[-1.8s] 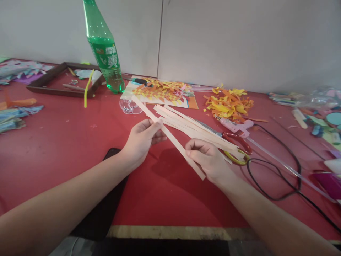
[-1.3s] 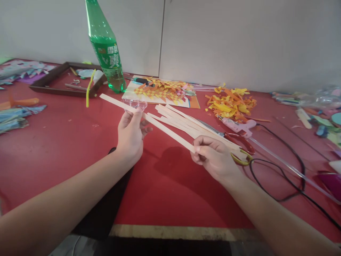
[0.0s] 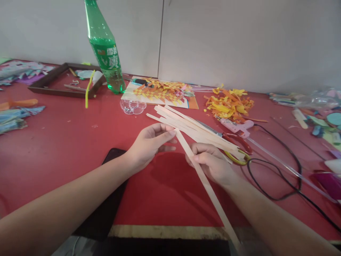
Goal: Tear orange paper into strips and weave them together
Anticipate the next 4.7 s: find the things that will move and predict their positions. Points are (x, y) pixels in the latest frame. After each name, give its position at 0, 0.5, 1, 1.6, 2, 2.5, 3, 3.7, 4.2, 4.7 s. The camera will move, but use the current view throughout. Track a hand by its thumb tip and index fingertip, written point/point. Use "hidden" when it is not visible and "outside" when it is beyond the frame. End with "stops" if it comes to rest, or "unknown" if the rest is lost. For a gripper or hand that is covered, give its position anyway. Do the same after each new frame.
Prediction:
pale orange paper strip: (204, 179) (203, 194) (204, 199) (202, 198) (200, 194) (199, 201) (203, 190) (194, 173) (182, 150) (172, 135)
left hand: (176, 131)/(173, 133) (185, 147)/(180, 148) (187, 154)/(181, 157) (186, 152)/(181, 156) (184, 146)/(179, 150) (184, 153)/(182, 155) (179, 136)/(174, 141) (186, 145)/(178, 149) (182, 140)/(175, 143) (175, 130)/(170, 137)
right hand: (191, 156)/(200, 163) (190, 146)/(190, 149) (187, 152)/(189, 156) (187, 152)/(189, 156) (186, 152)/(189, 156) (185, 150)/(186, 153) (187, 152)/(190, 155) (185, 152)/(189, 155) (187, 152)/(190, 155) (188, 150)/(192, 154)

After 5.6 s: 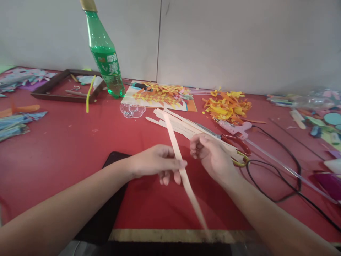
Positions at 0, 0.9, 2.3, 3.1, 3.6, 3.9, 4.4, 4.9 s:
pale orange paper strip: (182, 169) (210, 181) (195, 202) (193, 200) (193, 198) (195, 198) (191, 197) (191, 198)
left hand: (189, 161)/(180, 171) (175, 138)/(174, 132) (186, 155)/(181, 158) (187, 157)/(180, 161) (187, 154)/(180, 158) (187, 153)/(181, 160) (186, 151)/(178, 157) (184, 150)/(178, 156)
right hand: (198, 138)/(194, 144) (189, 154)/(196, 167) (183, 152)/(185, 156) (184, 157)/(188, 161) (184, 155)/(189, 160) (186, 152)/(189, 157) stops

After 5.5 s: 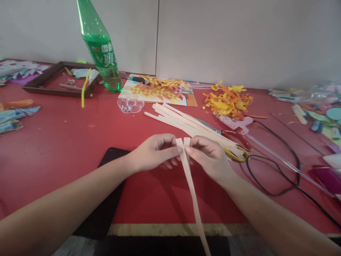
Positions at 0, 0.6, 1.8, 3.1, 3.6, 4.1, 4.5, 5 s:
pale orange paper strip: (192, 188) (196, 185) (187, 180) (187, 175) (186, 172) (192, 168) (187, 167) (188, 163)
left hand: (184, 149)/(179, 154) (185, 149)/(181, 154) (187, 152)/(183, 157) (185, 149)/(181, 154) (186, 152)/(183, 159) (185, 148)/(182, 156) (187, 151)/(184, 159) (186, 149)/(186, 159)
right hand: (186, 147)/(189, 153) (187, 145)/(192, 152) (188, 144)/(190, 154) (187, 148)/(192, 158) (188, 146)/(188, 157) (187, 146)/(188, 155) (186, 152)/(188, 161) (188, 145)/(190, 156)

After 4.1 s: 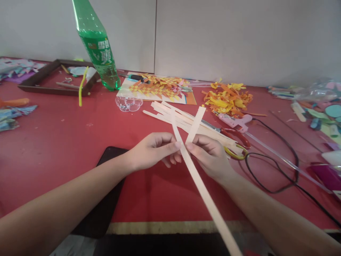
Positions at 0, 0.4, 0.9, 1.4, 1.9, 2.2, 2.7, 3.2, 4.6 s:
pale orange paper strip: (191, 166) (186, 165) (186, 162) (185, 159) (184, 161) (184, 160) (183, 158) (183, 153) (185, 154)
left hand: (184, 146)/(181, 155) (185, 150)/(183, 157) (185, 147)/(185, 157) (185, 146)/(180, 154) (186, 149)/(181, 156) (187, 147)/(180, 154) (186, 150)/(182, 158) (186, 147)/(181, 154) (186, 152)/(186, 158)
right hand: (186, 144)/(187, 154) (185, 150)/(187, 159) (187, 143)/(189, 154) (185, 145)/(190, 156) (183, 148)/(188, 160) (183, 145)/(190, 158) (182, 151)/(187, 160) (179, 151)/(189, 160) (186, 143)/(188, 156)

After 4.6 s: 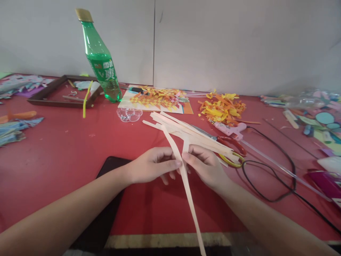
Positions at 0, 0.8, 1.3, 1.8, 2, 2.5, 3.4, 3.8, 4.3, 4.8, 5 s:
pale orange paper strip: (182, 164) (180, 160) (180, 158) (179, 157) (180, 157) (180, 155) (179, 153) (180, 151) (180, 151) (180, 148) (180, 147)
left hand: (183, 162)/(183, 167) (182, 161)/(181, 167) (182, 161)/(177, 167) (180, 159)/(176, 165) (180, 158)/(177, 164) (182, 161)/(183, 169) (181, 161)/(179, 167) (181, 159)/(178, 165) (184, 162)/(181, 169) (183, 159)/(180, 165) (185, 162)/(182, 170)
right hand: (182, 153)/(185, 165) (181, 156)/(183, 166) (180, 159)/(184, 167) (179, 158)/(185, 167) (180, 157)/(185, 166) (185, 153)/(184, 169) (183, 157)/(186, 170) (181, 160)/(184, 170) (181, 157)/(184, 167) (181, 157)/(185, 167) (182, 154)/(184, 166)

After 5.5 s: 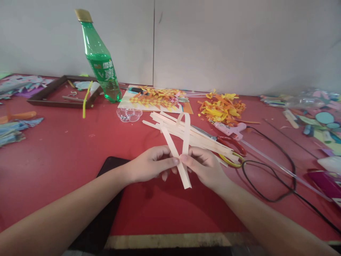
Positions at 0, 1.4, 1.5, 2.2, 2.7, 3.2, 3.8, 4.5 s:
pale orange paper strip: (179, 144) (176, 143) (176, 141) (174, 137) (175, 134) (175, 137) (176, 139) (162, 144)
left hand: (182, 159)/(179, 165) (185, 167)/(185, 174) (183, 164)/(183, 171) (180, 156)/(179, 166) (179, 154)/(177, 164) (183, 162)/(177, 169) (183, 166)/(177, 169) (167, 137)/(164, 141)
right hand: (181, 156)/(187, 168) (182, 153)/(187, 168) (182, 154)/(184, 168) (179, 156)/(183, 168) (181, 154)/(183, 165) (180, 158)/(187, 165) (178, 157)/(181, 162) (176, 161)/(181, 171)

